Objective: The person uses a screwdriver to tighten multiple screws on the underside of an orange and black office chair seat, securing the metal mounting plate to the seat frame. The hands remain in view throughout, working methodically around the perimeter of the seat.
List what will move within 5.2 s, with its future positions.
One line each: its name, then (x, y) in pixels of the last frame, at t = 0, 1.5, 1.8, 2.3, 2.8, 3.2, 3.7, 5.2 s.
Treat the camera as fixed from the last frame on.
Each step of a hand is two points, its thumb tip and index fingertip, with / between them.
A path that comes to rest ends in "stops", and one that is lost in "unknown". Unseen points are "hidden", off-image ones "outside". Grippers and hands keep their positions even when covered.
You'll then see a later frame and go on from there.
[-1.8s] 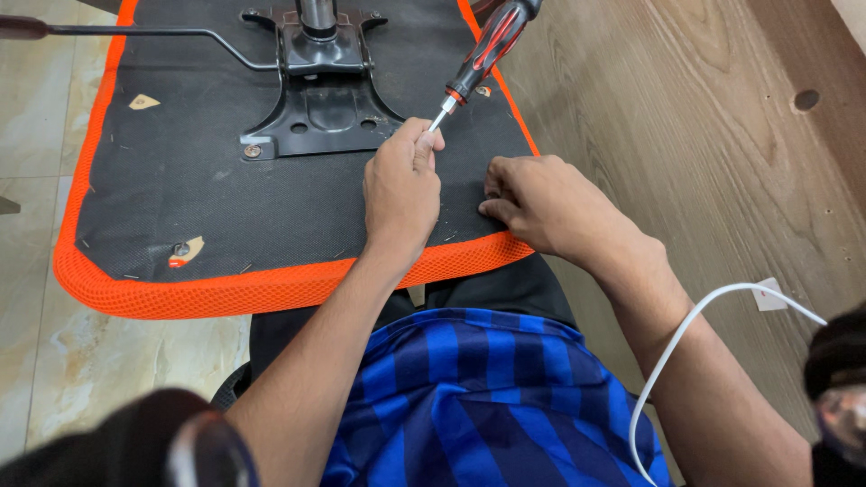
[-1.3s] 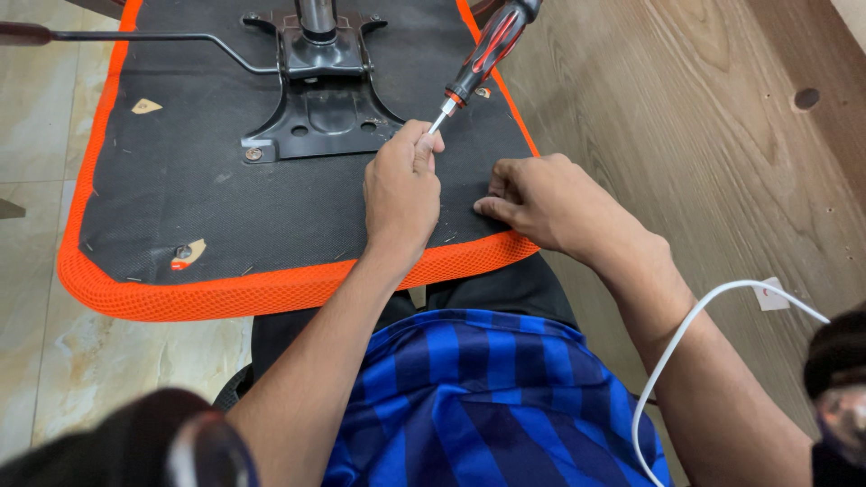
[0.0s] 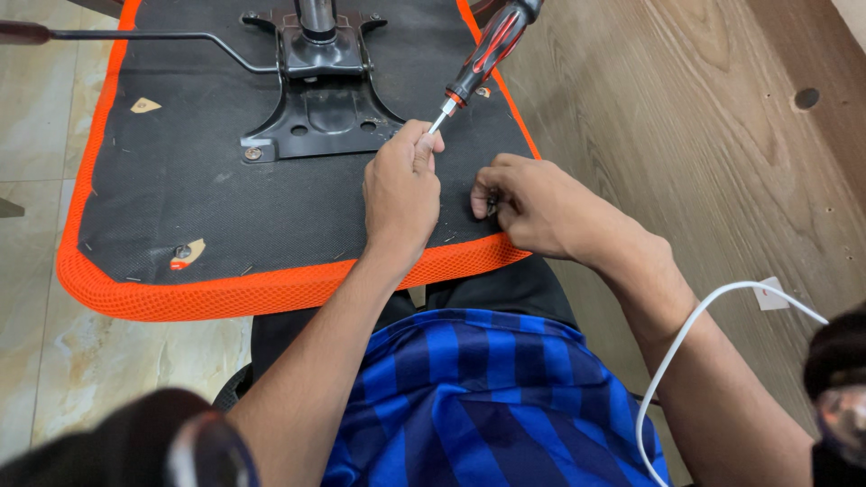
right hand: (505, 212)/(479, 205) (474, 218)/(484, 188) (487, 209)/(497, 201) (480, 209)/(513, 202) (481, 223)/(476, 193) (490, 211)/(480, 207) (501, 208)/(495, 194) (486, 209)/(507, 198)

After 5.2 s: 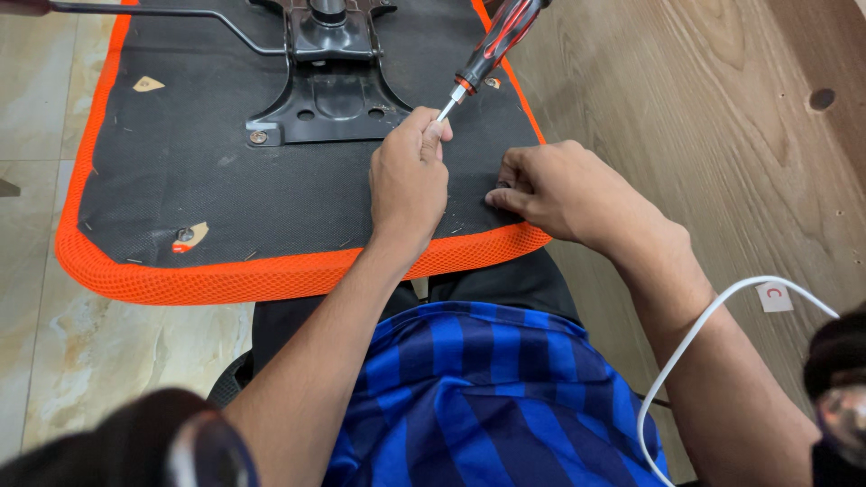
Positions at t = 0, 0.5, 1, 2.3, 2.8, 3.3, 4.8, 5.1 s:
right hand: (493, 201)/(515, 190) (489, 205)/(497, 173) (506, 206)/(491, 187) (514, 201)/(491, 185) (517, 195)/(495, 189) (489, 201)/(498, 172) (494, 195)/(513, 182) (517, 193)/(497, 183)

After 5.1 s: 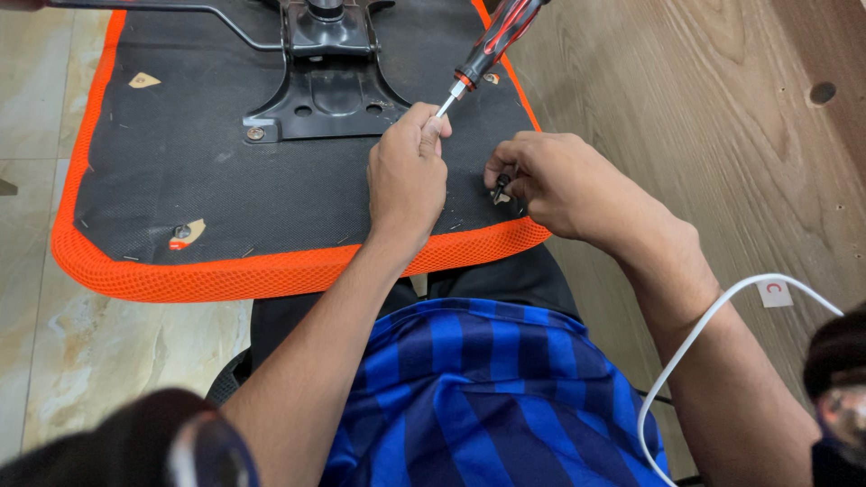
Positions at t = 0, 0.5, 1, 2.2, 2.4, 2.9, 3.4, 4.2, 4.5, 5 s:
red and black screwdriver: (483, 54) (483, 54) (482, 53) (481, 55) (482, 54) (461, 50) (493, 64) (489, 79) (521, 103) (529, 41)
small dark screw: (501, 185) (498, 191) hidden (507, 167) (502, 157) (472, 140) hidden hidden (420, 138) (411, 112)
left hand: (436, 117)/(445, 139) (437, 118)/(446, 140) (437, 116)/(447, 140) (438, 119)/(447, 141) (438, 116)/(447, 139) (427, 109)/(443, 131) (435, 115)/(440, 113) (429, 125)/(435, 129) (417, 118)/(427, 116) (425, 134)/(446, 129)
right hand: (516, 189)/(495, 179) (502, 190)/(502, 182) (490, 195)/(496, 166) (525, 181)/(496, 171) (519, 170)/(496, 156) (486, 139)/(481, 128) (452, 124)/(453, 119) (464, 107)/(448, 103) (502, 90)/(495, 98) (494, 43)/(498, 47)

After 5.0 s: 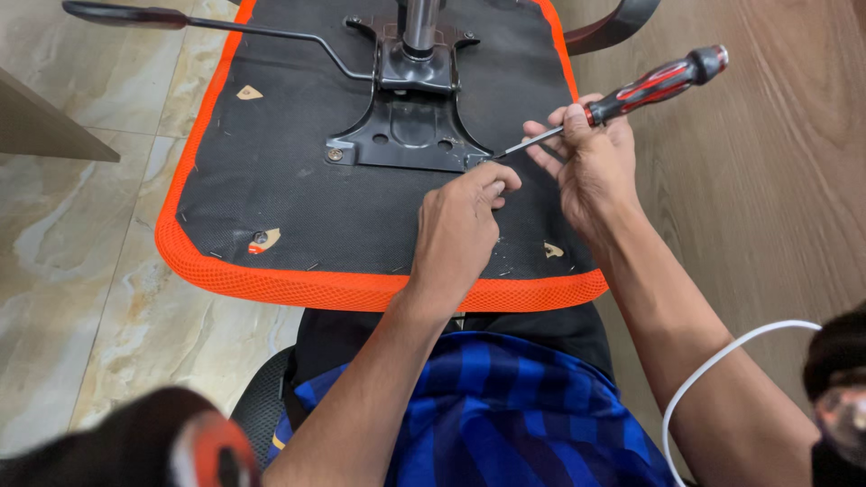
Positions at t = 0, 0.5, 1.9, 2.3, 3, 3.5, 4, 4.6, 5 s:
red and black screwdriver: (609, 107) (571, 69) (524, 66) (534, 61) (545, 70) (531, 58) (537, 70) (545, 67) (539, 76)
left hand: (493, 184)/(513, 182) (469, 166)/(472, 146) (531, 84)/(520, 53) (538, 89)/(520, 56) (507, 143)/(503, 128) (502, 146)/(493, 146) (500, 149)/(499, 148) (495, 146)/(494, 144) (489, 143)/(498, 135)
right hand: (574, 104)/(576, 107) (534, 83)/(545, 72) (496, 124)/(486, 120) (539, 8)/outside (534, 3)/(566, 47) (522, 11)/outside outside/(561, 6) outside/(573, 11) outside/(580, 35)

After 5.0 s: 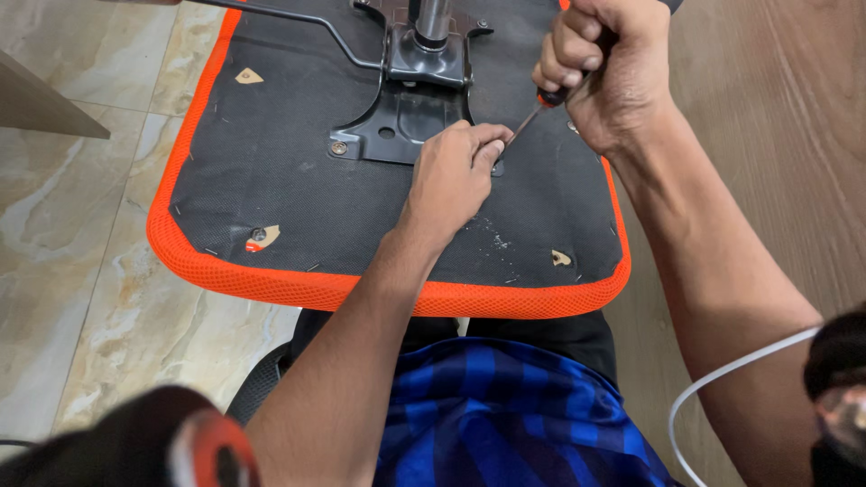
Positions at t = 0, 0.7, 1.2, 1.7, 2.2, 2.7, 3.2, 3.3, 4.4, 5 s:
red and black screwdriver: (560, 78) (544, 69) (543, 72) (546, 77) (564, 75) (558, 68) (550, 76) (554, 74) (564, 74) (571, 69)
left hand: (500, 143)/(509, 134) (504, 150)/(501, 145) (508, 151)/(503, 150) (506, 160)/(494, 161) stops
right hand: outside/(607, 37) outside/(565, 5) (544, 10)/(555, 29) outside/(549, 39) outside outside/(572, 8) (546, 0)/(555, 34) outside/(572, 26) outside/(578, 18) outside

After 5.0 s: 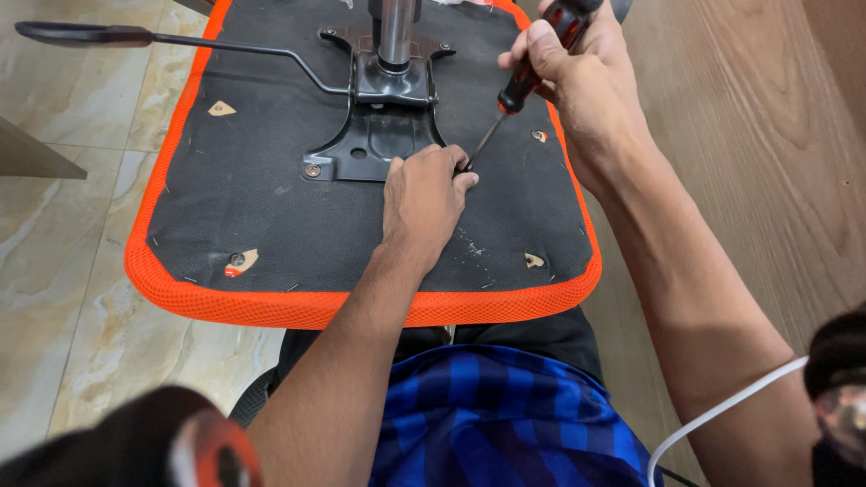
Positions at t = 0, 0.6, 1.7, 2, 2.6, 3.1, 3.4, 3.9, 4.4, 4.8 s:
red and black screwdriver: (521, 84) (512, 75) (496, 79) (482, 70) (508, 79) (519, 84) (511, 80) (510, 83) (495, 80) (508, 75)
left hand: (473, 177)/(461, 169) (474, 176)/(463, 172) (473, 174)/(463, 166) (474, 170)/(461, 178) (476, 173)/(456, 177) (474, 175)/(468, 163) (475, 170)/(466, 171) (477, 169)/(468, 165) (477, 162)/(468, 160) (476, 158)/(474, 151)
right hand: (529, 21)/(537, 18) (522, 22)/outside (482, 70)/(493, 49) (486, 65)/(486, 47) (547, 64)/(522, 42) (516, 78)/(529, 50) (504, 63)/(506, 59) (482, 83)/(499, 68) (476, 93)/(482, 73) (496, 89)/(501, 62)

